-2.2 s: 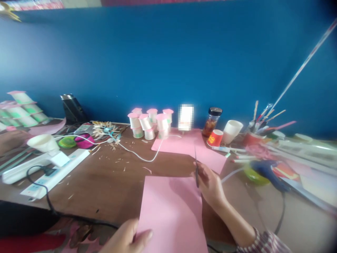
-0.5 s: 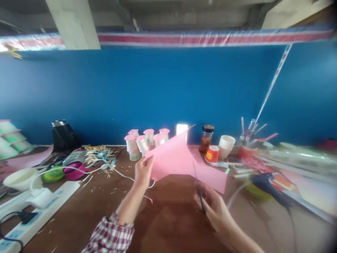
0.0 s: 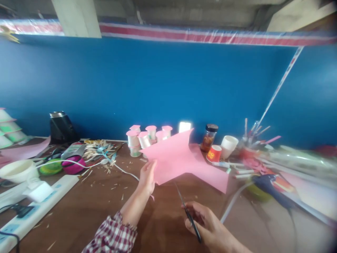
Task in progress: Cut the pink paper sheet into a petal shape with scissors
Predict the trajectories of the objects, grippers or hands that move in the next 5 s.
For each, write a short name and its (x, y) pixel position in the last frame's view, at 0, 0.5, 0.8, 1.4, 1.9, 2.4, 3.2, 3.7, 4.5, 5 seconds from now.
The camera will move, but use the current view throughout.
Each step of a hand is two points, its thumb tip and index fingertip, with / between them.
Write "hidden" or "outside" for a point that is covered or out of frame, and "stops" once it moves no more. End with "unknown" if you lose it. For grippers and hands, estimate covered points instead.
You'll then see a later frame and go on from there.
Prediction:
black-handled scissors: (186, 209) (190, 201) (191, 195) (192, 197) (194, 198) (194, 201) (197, 205) (198, 203) stops
pink paper sheet: (168, 157) (174, 162) (177, 168) (179, 171) (178, 169) (177, 172) (180, 173) (179, 170) (183, 172) (183, 172)
left hand: (157, 160)/(158, 160) (162, 162)/(163, 164) (163, 163)/(165, 166) (163, 164)/(165, 167) (167, 167)/(166, 161) (168, 167)/(165, 161) (167, 168)/(165, 175) (167, 167)/(166, 165) (170, 169)/(170, 169) (170, 169)/(170, 169)
right hand: (185, 221)/(184, 217) (191, 208)/(188, 204) (193, 201)/(189, 199) (193, 202)/(190, 200) (193, 208)/(192, 205) (193, 210)/(190, 204) (198, 214)/(196, 215) (198, 213)/(195, 206) (195, 207)/(200, 215) (194, 209)/(201, 216)

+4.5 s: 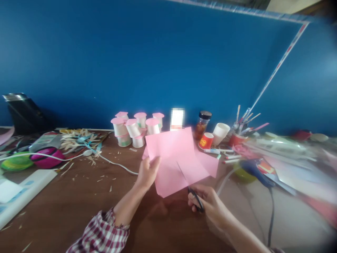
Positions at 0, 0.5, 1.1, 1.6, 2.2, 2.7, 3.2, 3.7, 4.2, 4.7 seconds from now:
pink paper sheet: (175, 160) (175, 161) (176, 163) (176, 162) (177, 161) (179, 162) (182, 164) stops
left hand: (161, 158)/(162, 158) (161, 158)/(161, 158) (163, 159)/(163, 159) (163, 160)/(163, 161) (162, 160)/(163, 162) (164, 160)/(164, 159) (169, 162)/(170, 157) (171, 166)/(169, 157) (174, 168)/(172, 160) (173, 167)/(171, 160)
right hand: (187, 195)/(192, 201) (186, 196)/(193, 202) (186, 192)/(188, 201) (185, 194)/(189, 200) (186, 189)/(187, 197) (186, 187)/(185, 199) (187, 188)/(184, 198) (189, 186)/(187, 194) (190, 186)/(191, 191) (188, 186)/(189, 191)

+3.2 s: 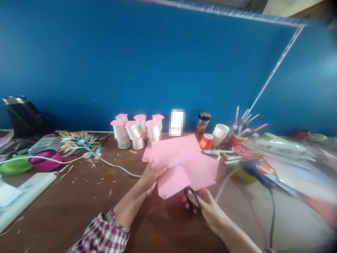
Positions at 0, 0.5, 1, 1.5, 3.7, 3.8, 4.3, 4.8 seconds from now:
pink paper sheet: (182, 166) (183, 166) (184, 168) (183, 167) hidden (172, 166) (176, 165) (175, 164)
left hand: (169, 164)/(170, 159) (171, 167)/(169, 159) stops
right hand: (188, 189)/(185, 200) (190, 187)/(187, 196) (190, 187)/(191, 193) (188, 187)/(189, 193) (181, 183)/(181, 175) (180, 184)/(181, 183) (180, 184)/(184, 193) (178, 182)/(175, 179)

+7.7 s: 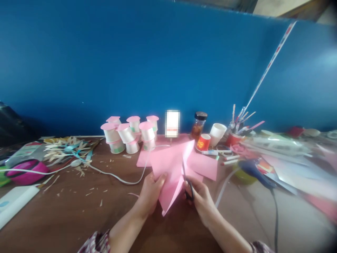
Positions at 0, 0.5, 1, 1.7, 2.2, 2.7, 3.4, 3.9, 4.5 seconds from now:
pink paper sheet: (172, 172) (171, 172) (171, 173) (171, 174) (168, 187) (166, 189) (166, 189) (163, 191) (156, 190)
left hand: (168, 172)/(169, 174) (168, 172)/(170, 173) (168, 172)/(171, 173) (168, 172)/(170, 173) (166, 172)/(167, 176) (165, 173)/(167, 169) (165, 174)/(168, 172) (164, 175)/(167, 171) (159, 175)/(162, 175)

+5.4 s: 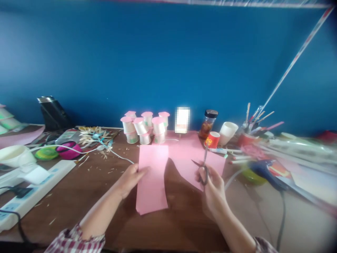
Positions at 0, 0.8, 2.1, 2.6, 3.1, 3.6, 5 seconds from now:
black-handled scissors: (203, 167) (220, 171) (209, 172) (205, 170) (204, 171) (202, 171) (196, 170)
pink paper sheet: (152, 178) (185, 151) (175, 155) stops
thin pink paper scrap: (145, 178) (145, 178) (145, 178) (145, 178) (128, 211) hidden hidden
left hand: (153, 168)/(154, 170) (193, 153)/(189, 151) (145, 182)/(146, 183) (130, 190)/(133, 185) (117, 224)/(118, 231) (101, 206)/(107, 197) (61, 244)/(75, 214)
right hand: (201, 167)/(200, 163) (220, 165)/(219, 161) (206, 166)/(207, 163) (200, 168)/(203, 163) (200, 169)/(202, 162) (198, 170)/(200, 162) (191, 175)/(193, 167)

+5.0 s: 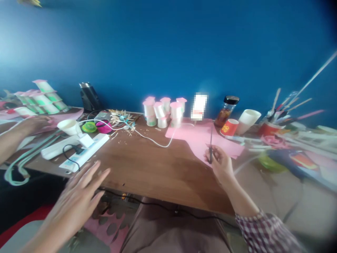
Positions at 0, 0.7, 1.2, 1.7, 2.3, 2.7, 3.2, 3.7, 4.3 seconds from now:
black-handled scissors: (211, 148) (217, 147) (214, 147) (192, 152) (198, 141) (199, 144) (191, 148) (191, 150) (193, 147)
pink paper sheet: (191, 133) (191, 132) (187, 131) (189, 132) (184, 130) (189, 132) (182, 123) (184, 120) (188, 124)
left hand: (110, 181)/(116, 166) (190, 141)/(185, 137) (185, 136)/(184, 134) (177, 133)/(175, 133) (175, 137)/(176, 136) (177, 136)/(177, 137) (171, 127)/(171, 127) (171, 127)/(171, 126) (177, 129)/(177, 129)
right hand: (206, 151)/(208, 145) (213, 147)/(214, 143) (209, 149)/(210, 144) (193, 152)/(188, 153) (198, 141)/(195, 141) (196, 148)/(197, 143) (190, 150)/(188, 147) (189, 151)/(187, 151) (190, 150)/(189, 147)

